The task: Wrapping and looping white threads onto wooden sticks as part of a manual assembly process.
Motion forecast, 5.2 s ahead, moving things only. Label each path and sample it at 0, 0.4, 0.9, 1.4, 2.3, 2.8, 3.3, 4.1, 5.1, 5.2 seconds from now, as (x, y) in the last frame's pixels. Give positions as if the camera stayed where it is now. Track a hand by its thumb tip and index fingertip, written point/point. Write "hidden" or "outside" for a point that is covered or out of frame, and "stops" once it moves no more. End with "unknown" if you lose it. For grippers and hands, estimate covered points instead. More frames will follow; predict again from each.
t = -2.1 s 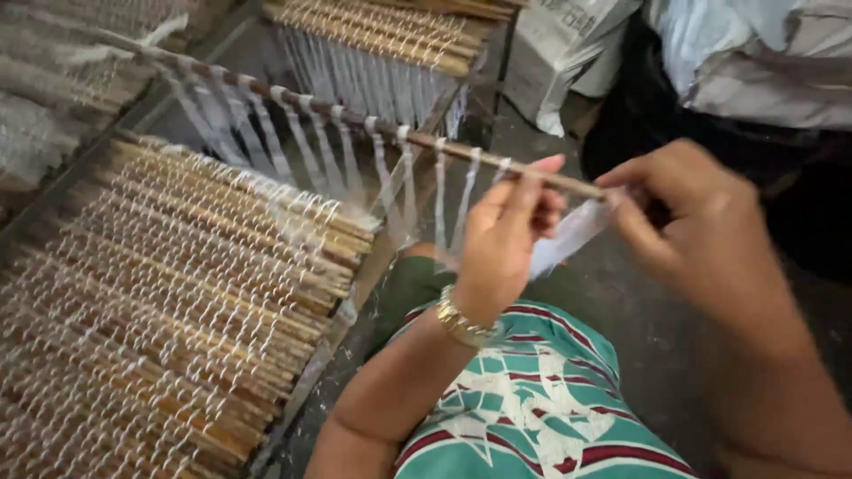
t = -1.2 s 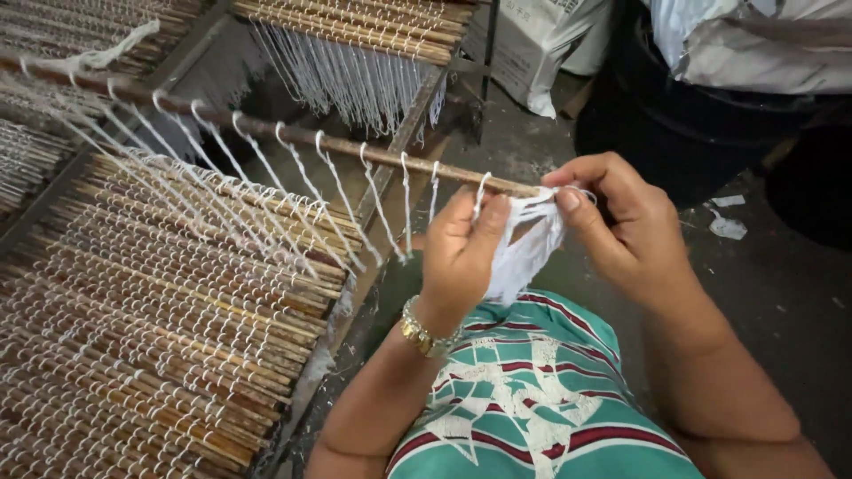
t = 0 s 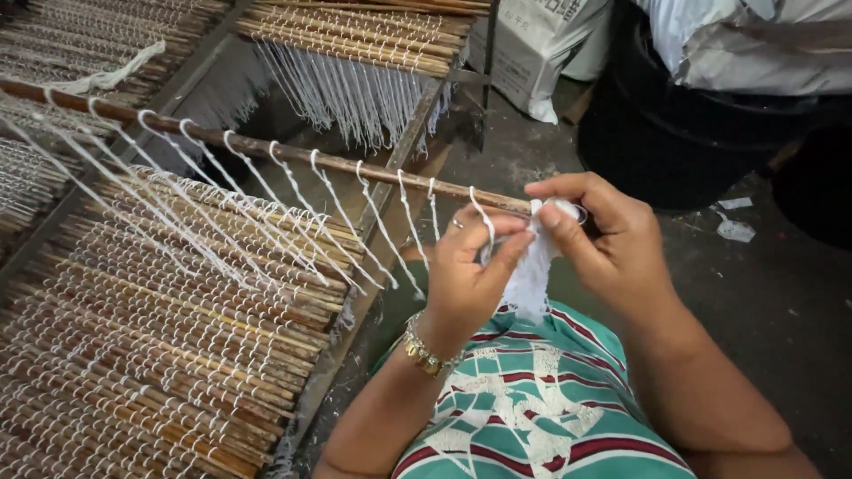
dark wooden stick with hanging white threads: (256, 146) (260, 150) (262, 157) (267, 160) (256, 169) (226, 209) (211, 243) (227, 201) (191, 132) (215, 77)
bundle of white threads: (535, 258) (529, 254) (531, 259) (538, 259) (521, 269) (535, 254) (742, 290) (568, 318) stops
left hand: (528, 234)/(524, 229) (519, 233)/(516, 220) (516, 228)/(523, 223) (483, 220)/(490, 225) (474, 226)/(485, 226) (395, 214)/(418, 205) (348, 251)/(369, 239) (500, 230)/(509, 222) (419, 217)/(442, 250) (414, 234)/(431, 262)
right hand: (543, 211)/(531, 192) (542, 216)/(538, 189) (547, 216)/(541, 187) (551, 218)/(547, 200) (552, 222)/(538, 195) (619, 219)/(600, 213) (608, 278)/(605, 264) (541, 234)/(524, 218) (505, 170)/(463, 152) (510, 115)/(450, 93)

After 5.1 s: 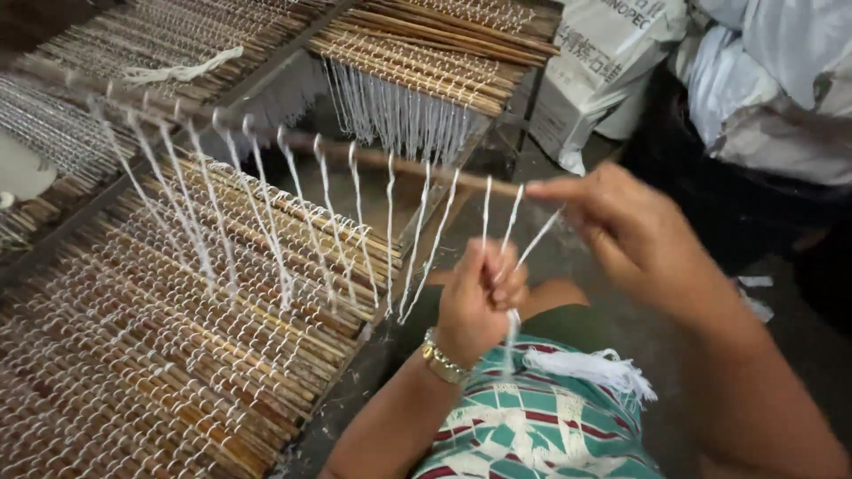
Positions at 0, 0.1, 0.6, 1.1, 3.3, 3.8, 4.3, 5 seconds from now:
dark wooden stick with hanging white threads: (286, 137) (314, 92) outside (382, 76) (392, 75) stops
bunch of bare wooden sticks: (450, 31) (450, 31) (450, 31) (450, 31) (432, 24) (436, 16) outside (227, 244)
left hand: (474, 246)/(492, 280) (458, 260)/(471, 290) (466, 300)/(481, 311) (470, 300)/(482, 307) unknown
right hand: (571, 214)/(534, 192) (582, 166)/(530, 138) outside (467, 106)/(461, 103) (498, 56)/(494, 23) (504, 55)/(498, 19) (483, 51)/(480, 19) (317, 272)/(288, 241)

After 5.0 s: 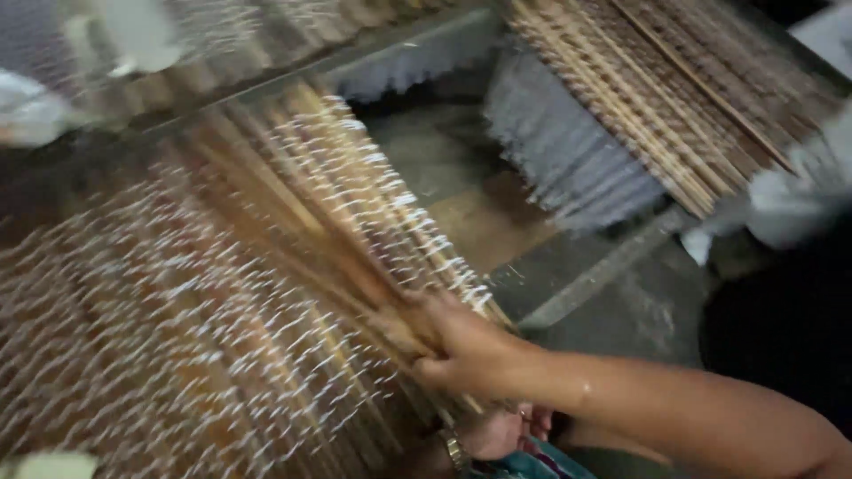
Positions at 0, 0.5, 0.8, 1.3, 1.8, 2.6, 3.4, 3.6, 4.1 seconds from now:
light wooden stick: (699, 82) (699, 82) (699, 57) (778, 58) (340, 241) hidden hidden hidden outside
left hand: (530, 400)/(546, 418) (498, 399)/(521, 410) (502, 405)/(514, 415) (509, 393)/(516, 404) (535, 402)/(542, 414) outside outside outside outside
right hand: (417, 366)/(398, 296) (705, 151)/(705, 136) (759, 156)/(762, 148) (778, 158)/(790, 150) (501, 356)/(495, 326) unknown

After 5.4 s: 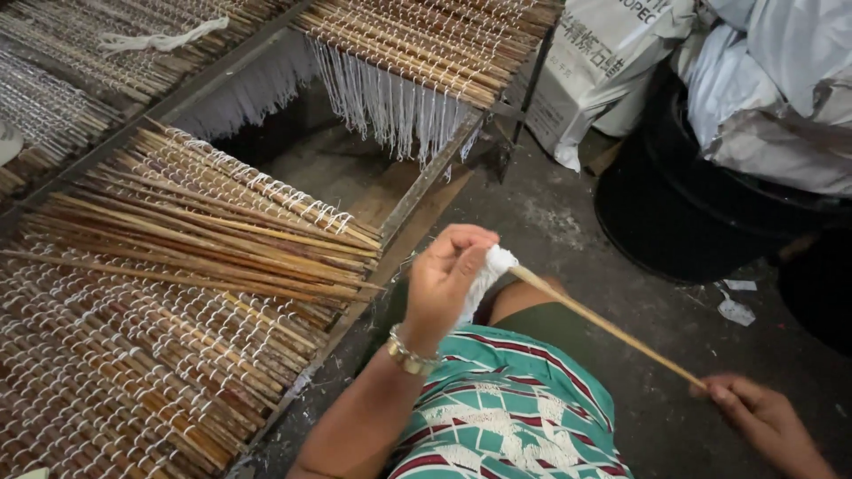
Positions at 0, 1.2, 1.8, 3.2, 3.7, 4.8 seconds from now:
bundle of white threads: (485, 277) (592, 299) (557, 309) (555, 320) (557, 323) (575, 315)
light wooden stick: (606, 326) (571, 263) (538, 263) (531, 264) (527, 263) (558, 257)
left hand: (483, 250)/(492, 247) (583, 301)/(578, 278) (549, 279)/(556, 290) (551, 303)/(546, 288) (557, 300)/(550, 302) (480, 242)/(499, 271)
right hand: (714, 389)/(694, 392) (614, 272)/(601, 264) (580, 289)/(581, 275) (578, 271)/(573, 269) (562, 289)/(576, 284) (600, 274)/(579, 259)

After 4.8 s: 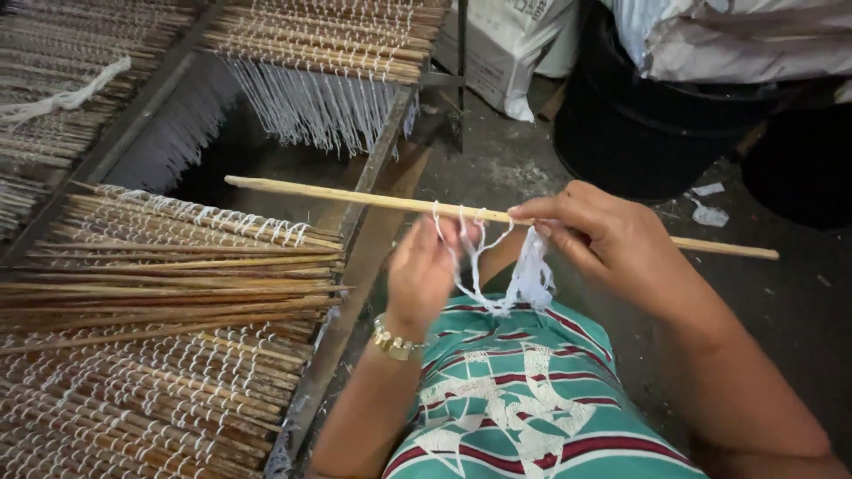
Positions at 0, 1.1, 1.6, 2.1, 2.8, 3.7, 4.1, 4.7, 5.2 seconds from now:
bundle of white threads: (532, 269) (518, 259) (580, 252) (656, 193) (606, 234) (588, 276) (573, 260) (597, 266) (586, 267)
light wooden stick: (503, 217) (527, 190) (579, 169) (637, 84) (602, 158) (551, 209) (520, 198) (492, 192) (470, 187)
left hand: (426, 221)/(453, 245) (370, 177)/(388, 182) (368, 175)/(375, 161) (421, 212)/(424, 208) (467, 175)/(480, 133) (506, 198)/(531, 190) (561, 228)/(567, 225) (534, 225)/(533, 220) (542, 232)/(534, 207)
right hand: (546, 223)/(523, 213) (544, 203)/(537, 187) (600, 175)/(593, 163) (690, 93)/(690, 90) (625, 163)/(624, 156) (629, 231)/(620, 219) (609, 222)/(605, 211) (583, 224)/(603, 228) (579, 213)/(596, 227)

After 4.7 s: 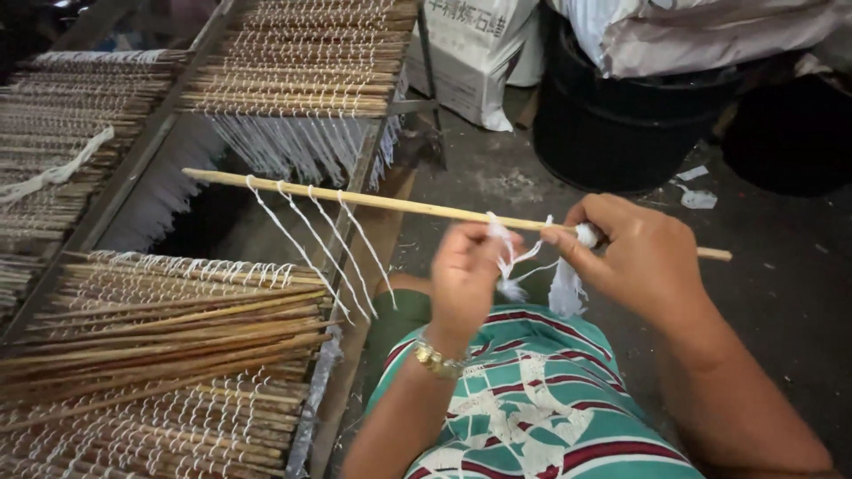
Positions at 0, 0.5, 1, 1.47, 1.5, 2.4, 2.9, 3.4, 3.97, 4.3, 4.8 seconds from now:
bundle of white threads: (570, 273) (558, 275) (537, 283) (544, 287) (546, 289) (552, 275) (530, 276) (529, 278) (538, 285) (534, 272) (523, 284)
light wooden stick: (459, 214) (438, 212) (437, 225) (455, 221) (457, 220) (420, 219) (418, 231) (398, 234) (416, 232) (427, 227) (408, 227)
left hand: (503, 241)/(502, 236) (511, 247)/(502, 223) (526, 252)/(533, 248) (472, 236)/(477, 230) (460, 235)/(462, 227) (484, 240)/(495, 223) (486, 248)/(489, 248) (498, 255)/(520, 260) (469, 249)/(482, 250) (434, 250)/(442, 253) (402, 244)/(422, 258)
right hand: (548, 234)/(571, 235) (543, 224)/(563, 235) (529, 243)/(555, 243) (535, 234)/(566, 240) (536, 233)/(568, 239) (531, 233)/(542, 230) (523, 235)/(535, 234) (517, 231)/(533, 237) (514, 235)/(543, 237) (552, 239)/(521, 219) (517, 236)/(518, 231)

